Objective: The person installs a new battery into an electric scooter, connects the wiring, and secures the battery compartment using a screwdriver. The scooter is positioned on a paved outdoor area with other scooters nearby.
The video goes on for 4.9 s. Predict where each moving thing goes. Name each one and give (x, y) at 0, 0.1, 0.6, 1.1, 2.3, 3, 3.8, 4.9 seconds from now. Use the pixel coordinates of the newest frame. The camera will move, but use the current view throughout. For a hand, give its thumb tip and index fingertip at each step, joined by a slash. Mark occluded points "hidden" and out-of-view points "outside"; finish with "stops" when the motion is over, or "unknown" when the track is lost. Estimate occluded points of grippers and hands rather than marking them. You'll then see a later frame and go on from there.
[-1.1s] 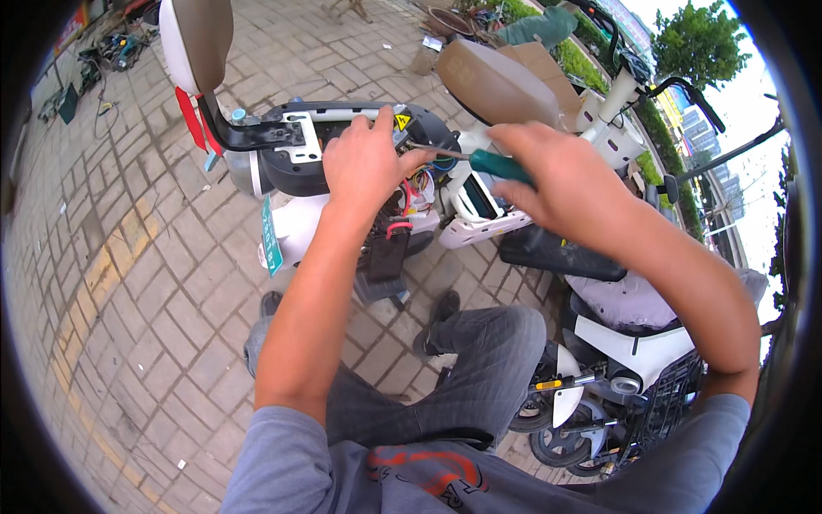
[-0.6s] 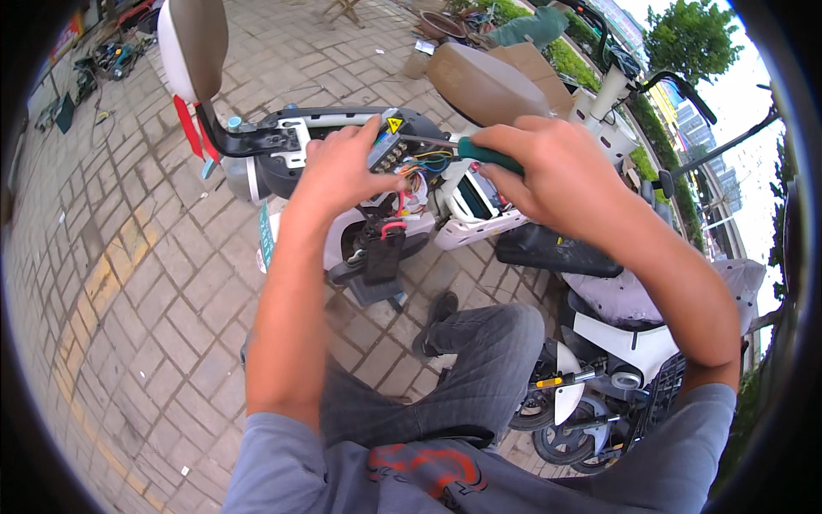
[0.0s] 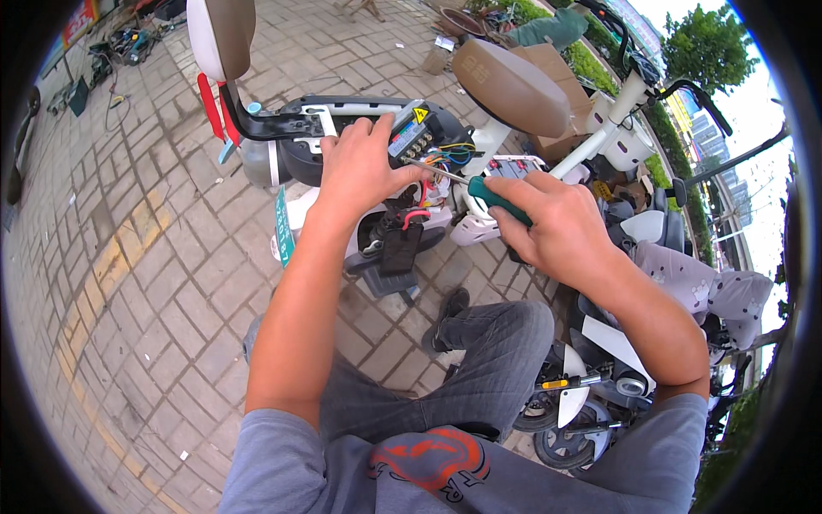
green-handled screwdriver: (473, 185) (473, 185) (464, 183) (484, 181) (471, 165) (565, 228) (560, 276) (558, 270)
left hand: (423, 179)/(390, 117) (423, 178)/(389, 116) (417, 176)/(389, 118) (429, 172)/(386, 117) (427, 165)/(386, 123) (518, 284)/(513, 282) (475, 278)/(466, 278) (508, 268)/(507, 269)
right hand: (501, 216)/(496, 189) (501, 217)/(496, 190) (498, 222)/(491, 198) (514, 223)/(490, 188) (505, 199)/(474, 175) (571, 228)/(569, 222) (559, 288)/(560, 282) (552, 278)/(557, 280)

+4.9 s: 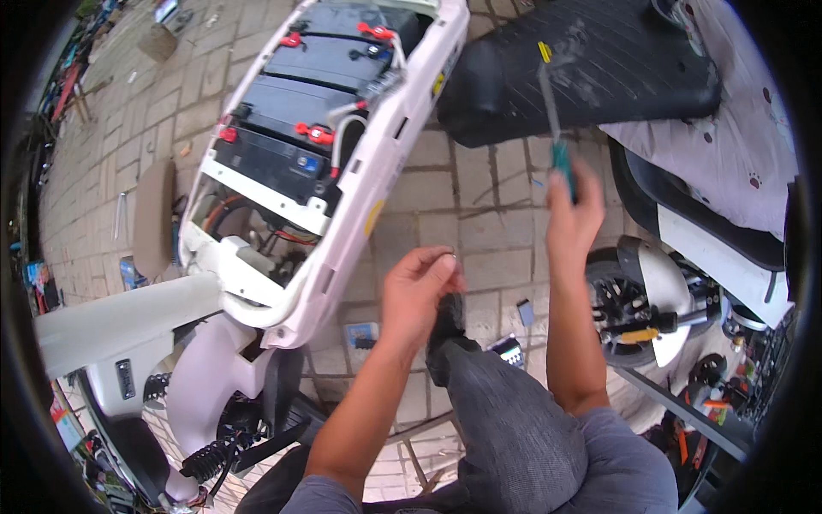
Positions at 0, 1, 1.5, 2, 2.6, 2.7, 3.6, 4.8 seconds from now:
green-handled screwdriver: (559, 144) (455, 275) (461, 209) (427, 197) (360, 149) (335, 95) (229, 71) (164, 83)
small metal screw: (453, 257) (322, 267) (350, 161) (300, 172) (298, 148) (292, 146) hidden hidden
white battery cable with black terminal: (337, 152) (337, 152) (339, 152) (333, 145) (335, 119) hidden hidden hidden
left hand: (445, 258)/(449, 250) (313, 268)/(320, 253) (308, 198)/(289, 187) (288, 178)/(287, 167) (292, 157)/(295, 136) (289, 154)/(294, 135) (290, 167)/(296, 148) (75, 85)/(146, 23)
right hand: (555, 178)/(568, 165) (493, 297)/(500, 262) (504, 238)/(517, 212) (473, 228)/(498, 204) (403, 200)/(387, 105) (372, 176)/(348, 87) (253, 99)/(221, 47) (151, 120)/(152, 99)

